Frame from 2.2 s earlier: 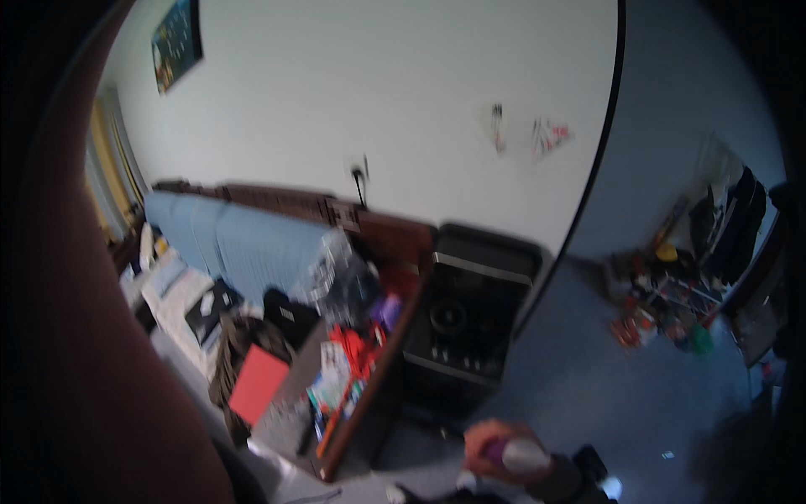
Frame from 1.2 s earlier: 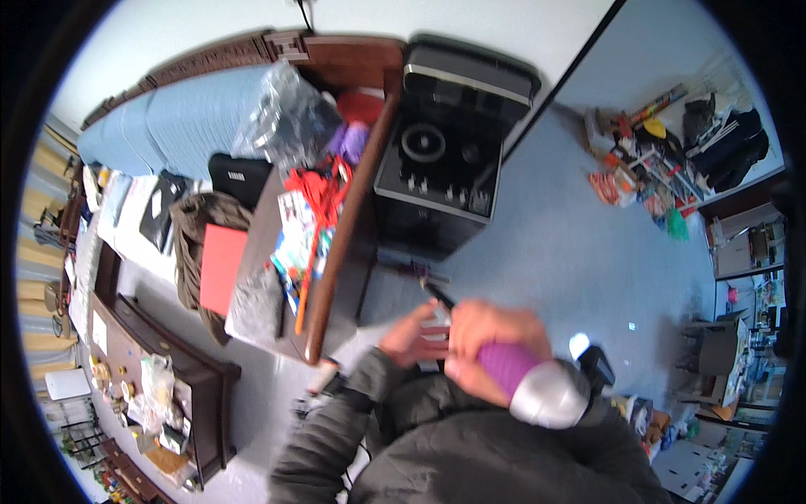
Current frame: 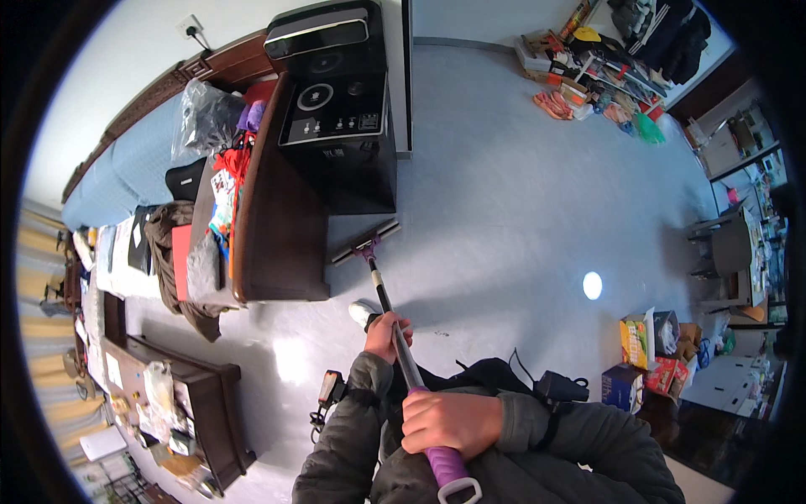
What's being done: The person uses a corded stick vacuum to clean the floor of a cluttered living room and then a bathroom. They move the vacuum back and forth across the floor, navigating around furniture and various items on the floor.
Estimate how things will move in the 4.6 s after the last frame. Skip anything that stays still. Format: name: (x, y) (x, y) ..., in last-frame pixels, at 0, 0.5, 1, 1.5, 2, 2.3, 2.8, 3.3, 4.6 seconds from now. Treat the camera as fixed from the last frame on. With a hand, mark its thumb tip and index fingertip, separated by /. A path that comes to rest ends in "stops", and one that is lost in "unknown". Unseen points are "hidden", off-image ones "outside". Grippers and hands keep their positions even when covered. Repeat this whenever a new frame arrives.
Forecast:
purple sponge mop with metal pole: (403, 350) (554, 425) (588, 456) (582, 459) (586, 457) (578, 460) (565, 464) (564, 464) (523, 399)
left hand: (396, 315)/(400, 319) (522, 394)/(522, 413) unknown
right hand: (432, 462)/(423, 449) (609, 494)/(613, 490) (607, 470)/(613, 465) (603, 470)/(611, 463) (604, 470)/(610, 463) (609, 467)/(615, 461) (613, 465)/(621, 461) (615, 465)/(621, 461) (631, 477)/(629, 454)

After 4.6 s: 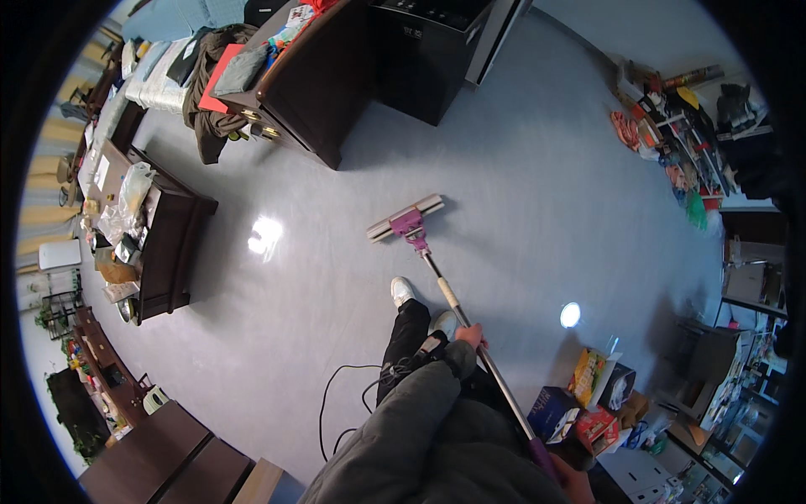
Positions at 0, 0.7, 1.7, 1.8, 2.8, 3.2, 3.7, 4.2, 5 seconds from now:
purple sponge mop with metal pole: (469, 330) (467, 293) (530, 303) (523, 298) (548, 333) (535, 303) (537, 362) (573, 377) (656, 314)
left hand: (477, 322)/(479, 333) (442, 276)/(435, 286) (519, 308)/(515, 307) (457, 310)/(452, 305) (528, 310)/(534, 317) (507, 279)/(509, 285) (537, 365)/(531, 379) (520, 331)/(518, 333) (559, 265)/(555, 264)
right hand: (543, 480)/(553, 451) (577, 369)/(571, 339) (631, 358)/(626, 341) (594, 345)/(588, 327) (658, 408)/(658, 392) (632, 395)/(630, 378) (606, 486)/(608, 466) (645, 464)/(651, 447) (746, 335)/(745, 330)

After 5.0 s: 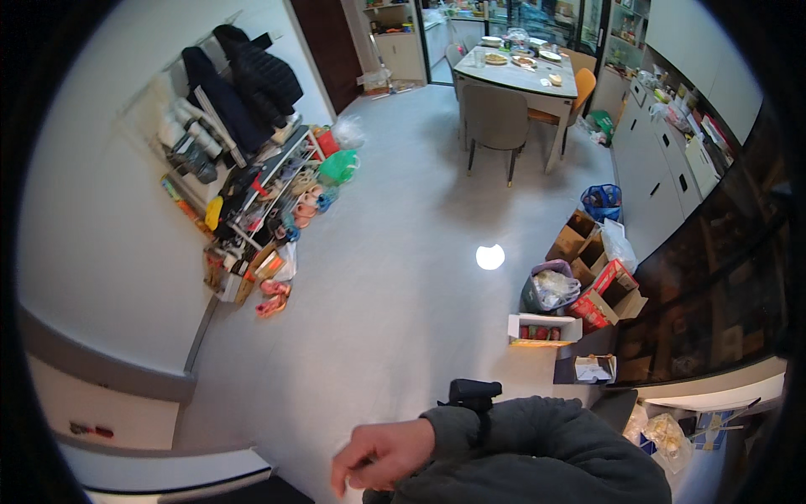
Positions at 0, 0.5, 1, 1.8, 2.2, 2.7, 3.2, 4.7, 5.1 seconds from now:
purple sponge mop with metal pole: (418, 417) (391, 330) (426, 178) (411, 129) (369, 179) (259, 395) outside hidden hidden
left hand: (386, 467)/(386, 470) (368, 373)/(367, 375) (409, 219)/(407, 221) (429, 173)/(423, 174) (399, 227)/(391, 235) (450, 314)/(446, 312) (543, 412)/(539, 411) (683, 486)/(681, 485) (702, 463)/(699, 464)
right hand: (357, 485)/(347, 495) (468, 228)/(458, 227) (515, 108)/(510, 106) (385, 59)/(406, 56) (361, 111)/(370, 119) (257, 408)/(253, 391) unknown

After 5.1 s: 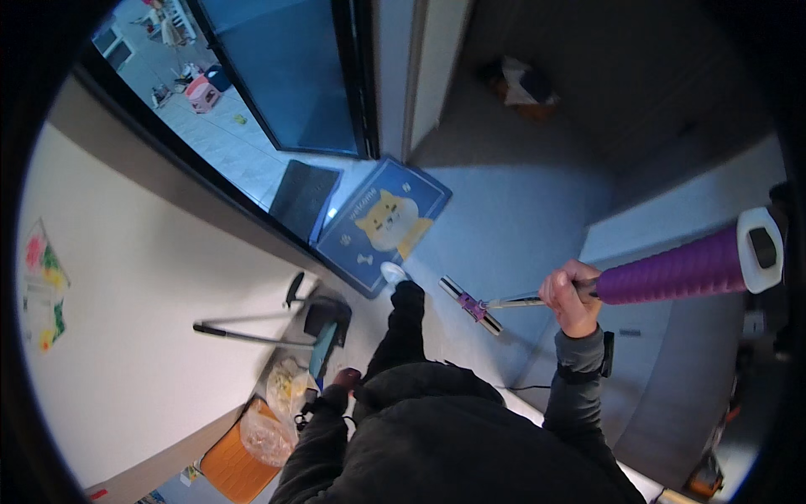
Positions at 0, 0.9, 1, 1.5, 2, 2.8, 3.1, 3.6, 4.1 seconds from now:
purple sponge mop with metal pole: (554, 297) outside (212, 4) (141, 67) (170, 52) (143, 44) (135, 54) (150, 65) (141, 84)
left hand: (359, 377)/(358, 379) (325, 140)/(323, 145) (302, 127)/(301, 132) (217, 171)/(221, 172) (173, 120)/(180, 123) (147, 83)/(150, 86) (139, 87)/(140, 92) (124, 108)/(126, 113) (121, 128)/(123, 130)
right hand: (558, 275)/(560, 294) outside (198, 3)/(207, 3) (133, 59)/(139, 59) (133, 34)/(136, 36) (133, 11)/(135, 13) (131, 19)/(134, 18) (129, 47)/(133, 47) (112, 73)/(112, 75)

